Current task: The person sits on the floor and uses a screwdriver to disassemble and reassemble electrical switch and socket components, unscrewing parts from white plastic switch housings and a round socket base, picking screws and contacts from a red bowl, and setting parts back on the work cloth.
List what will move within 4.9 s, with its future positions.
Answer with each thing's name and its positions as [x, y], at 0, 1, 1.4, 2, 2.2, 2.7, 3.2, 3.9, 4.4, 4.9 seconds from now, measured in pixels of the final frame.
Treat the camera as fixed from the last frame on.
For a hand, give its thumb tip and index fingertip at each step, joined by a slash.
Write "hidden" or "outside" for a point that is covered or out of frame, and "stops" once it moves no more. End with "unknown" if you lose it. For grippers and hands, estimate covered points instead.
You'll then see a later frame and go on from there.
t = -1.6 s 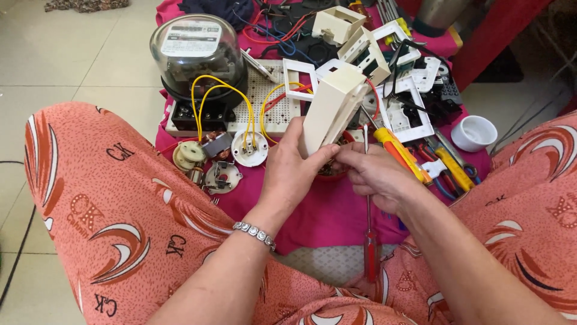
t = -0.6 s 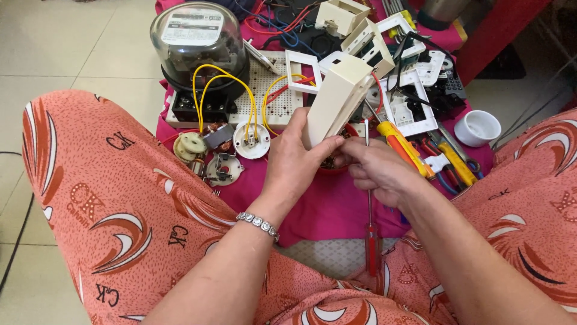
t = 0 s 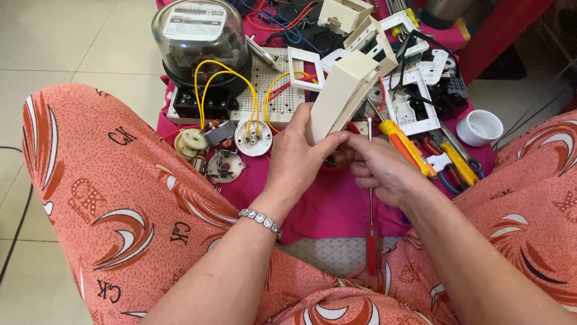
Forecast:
cream plastic switch box: [340, 96] [341, 95] [342, 95] [340, 91] [340, 87] [345, 90] [349, 92] [297, 67] [287, 73] [306, 89]
white switch cover plate: [357, 102] [358, 101] [360, 101] [359, 97] [357, 93] [360, 95] [343, 83] [319, 68] [322, 74] [347, 95]
red-handled screwdriver: [371, 202] [371, 200] [371, 199] [371, 197] [371, 196] [369, 199] [370, 198] [376, 197] [377, 198] [380, 193]
left hand: [350, 136]/[325, 112] [351, 134]/[326, 110] [350, 135]/[327, 111] [345, 129]/[321, 106] [345, 128]/[320, 105] [344, 131]/[324, 107] [345, 132]/[327, 106] [312, 101]/[284, 90] [311, 97]/[298, 95] [322, 109]/[310, 113]
right hand: [339, 138]/[341, 146] [338, 143]/[342, 143] [338, 146]/[343, 148] [338, 148]/[339, 143] [338, 140]/[338, 141] [336, 148]/[339, 145] [337, 145]/[339, 147] [340, 148]/[341, 143] [345, 122]/[341, 131] [354, 121]/[356, 121]

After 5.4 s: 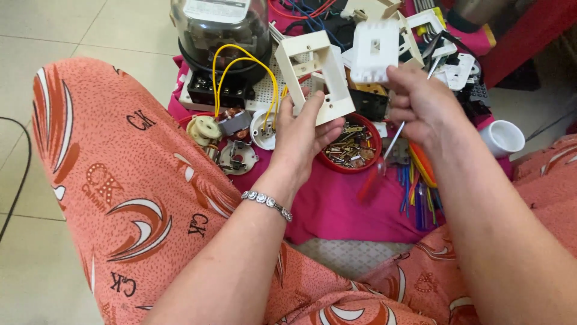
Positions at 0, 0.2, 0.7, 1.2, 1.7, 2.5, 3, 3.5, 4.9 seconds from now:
cream plastic switch box: [315, 78] [320, 67] [336, 69] [351, 50] stops
red-handled screwdriver: [397, 135] [402, 128] [394, 164] [402, 132] [364, 135] [433, 91] [408, 93] [398, 93] [387, 156]
round white socket base: [265, 130] [265, 130] [265, 130] [265, 130] [265, 130] [265, 130] [281, 128] [291, 91] [307, 99]
pair of yellow wires: [246, 57] [246, 57] [246, 57] [246, 57] [246, 57] [246, 57] [246, 57] [221, 60] [232, 72]
left hand: [318, 91]/[307, 93] [312, 86]/[312, 77] [324, 80]/[308, 79] [342, 107]/[330, 100] [369, 134]/[371, 148] [261, 95]/[262, 83] [278, 127]/[270, 111] [291, 89]/[272, 84] [302, 103]/[295, 72]
right hand: [387, 66]/[402, 75] [391, 63]/[385, 70] [368, 89]/[358, 102] [392, 49]/[374, 73] [383, 82]/[361, 98] [432, 106]/[428, 104] [406, 112]/[402, 108] [396, 115]/[392, 112] [397, 172]/[388, 155]

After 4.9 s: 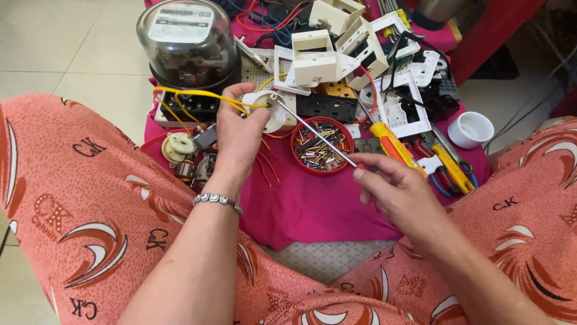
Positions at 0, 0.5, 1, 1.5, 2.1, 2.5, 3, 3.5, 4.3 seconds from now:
red-handled screwdriver: [347, 160] [342, 162] [340, 163] [341, 164] [339, 163] [339, 164] [336, 169] [335, 176] [339, 186]
round white socket base: [267, 111] [266, 110] [265, 110] [265, 109] [261, 108] [260, 107] [264, 112] [268, 119] [275, 127]
pair of yellow wires: [197, 92] [192, 100] [191, 98] [190, 101] [183, 103] [182, 101] [188, 94] [196, 90] [207, 91]
left hand: [262, 116]/[252, 87] [259, 118]/[254, 90] [262, 119]/[255, 90] [262, 116]/[253, 87] [259, 101]/[256, 87] [259, 100]/[258, 85] [265, 114]/[268, 91] [267, 118]/[273, 103] [276, 129]/[282, 108]
right hand: [356, 175]/[349, 158] [355, 178]/[347, 163] [355, 177]/[344, 167] [355, 173]/[341, 163] [354, 173]/[341, 162] [354, 173]/[343, 161] [355, 169]/[342, 188] [349, 184]/[326, 186] [338, 195]/[335, 198]

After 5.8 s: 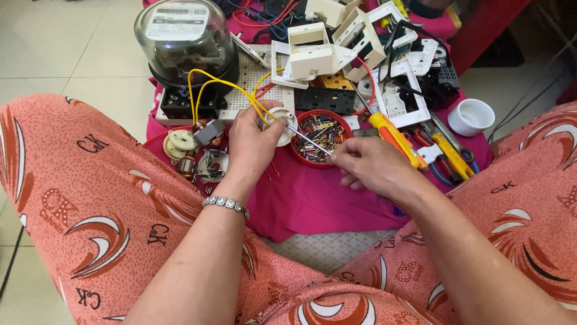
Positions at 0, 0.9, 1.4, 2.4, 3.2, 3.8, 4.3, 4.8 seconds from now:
red-handled screwdriver: [343, 162] [346, 161] [356, 144] [345, 153] [349, 151] [353, 150] [343, 153] [339, 156]
round white socket base: [279, 126] [276, 120] [282, 119] [308, 135] [309, 130] [313, 130] [300, 140] [295, 153]
pair of yellow wires: [219, 80] [219, 72] [222, 72] [248, 84] [243, 83] [246, 86] [243, 86] [246, 94]
left hand: [282, 124]/[281, 107] [279, 118]/[273, 100] [286, 114]/[281, 105] [302, 120]/[312, 109] [286, 106]/[291, 95] [294, 104]/[294, 98] [289, 112]/[289, 120] [295, 117]/[296, 126]
right hand: [336, 159]/[334, 165] [335, 156]/[332, 160] [336, 137]/[332, 138] [318, 137]/[318, 128] [320, 139]/[320, 130] [323, 140]/[325, 130] [314, 150]/[316, 136] [310, 158]/[309, 145]

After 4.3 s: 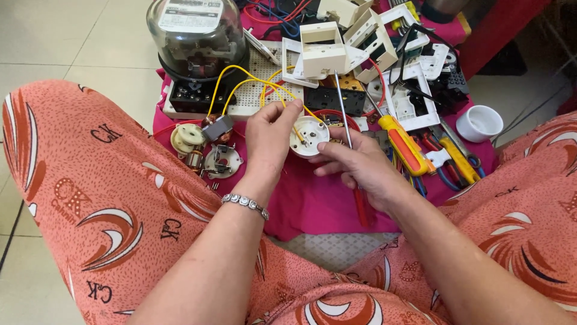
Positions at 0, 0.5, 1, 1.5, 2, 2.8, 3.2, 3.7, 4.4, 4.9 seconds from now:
red-handled screwdriver: [352, 152] [347, 155] [367, 146] [354, 179] [345, 179] [345, 178] [345, 176] [346, 178] [351, 180] [353, 181]
round white socket base: [309, 137] [303, 150] [323, 131] [299, 111] [293, 109] [295, 108] [297, 108] [301, 114] stops
pair of yellow wires: [254, 79] [256, 88] [252, 84] [230, 72] [228, 66] [229, 68] [226, 75] [234, 78] stops
left hand: [299, 108]/[298, 117] [304, 114]/[304, 123] [319, 126]/[313, 112] [286, 107]/[290, 86] [283, 108]/[281, 86] [286, 107]/[285, 87] [288, 107]/[287, 88] [291, 115]/[292, 97] stops
right hand: [323, 147]/[324, 134] [319, 156]/[317, 142] [340, 131]/[341, 128] [346, 169]/[335, 162] [346, 179]/[333, 172] [342, 170]/[329, 166] [339, 150]/[347, 161] [339, 176]/[331, 170] [346, 168]/[338, 176] [342, 168]/[339, 174]

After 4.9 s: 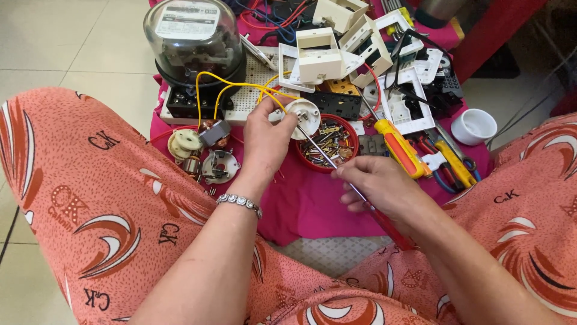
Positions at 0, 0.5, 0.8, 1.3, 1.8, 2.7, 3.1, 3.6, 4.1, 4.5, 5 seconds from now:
red-handled screwdriver: [352, 185] [366, 173] [359, 165] [358, 161] [360, 164] [372, 170] [371, 170] [372, 167] [376, 162] [370, 161] [355, 175]
round white socket base: [301, 119] [304, 112] [322, 127] [324, 133] [320, 157] [335, 151] [334, 151] [335, 147] [339, 132] [331, 133] [320, 133]
pair of yellow wires: [232, 84] [228, 76] [250, 80] [256, 82] [237, 67] [227, 78] [217, 79] [224, 68] [230, 65] stops
left hand: [291, 121]/[293, 104] [288, 105]/[293, 93] [306, 112]/[311, 106] [311, 114]/[318, 107] [267, 102]/[269, 87] [264, 87]/[269, 85] [242, 79]/[253, 85] [278, 92]/[245, 78] [332, 132]/[320, 128] [335, 129]/[317, 123] [329, 109]/[328, 110]
right hand: [341, 172]/[337, 178] [346, 134]/[336, 146] [335, 128]/[333, 142] [334, 138]/[334, 147] [338, 152]/[335, 150] [348, 138]/[348, 151] [348, 139]/[347, 151] [349, 136]/[348, 148] [353, 129]/[352, 133] [346, 134]/[348, 130] [344, 151]/[336, 174]

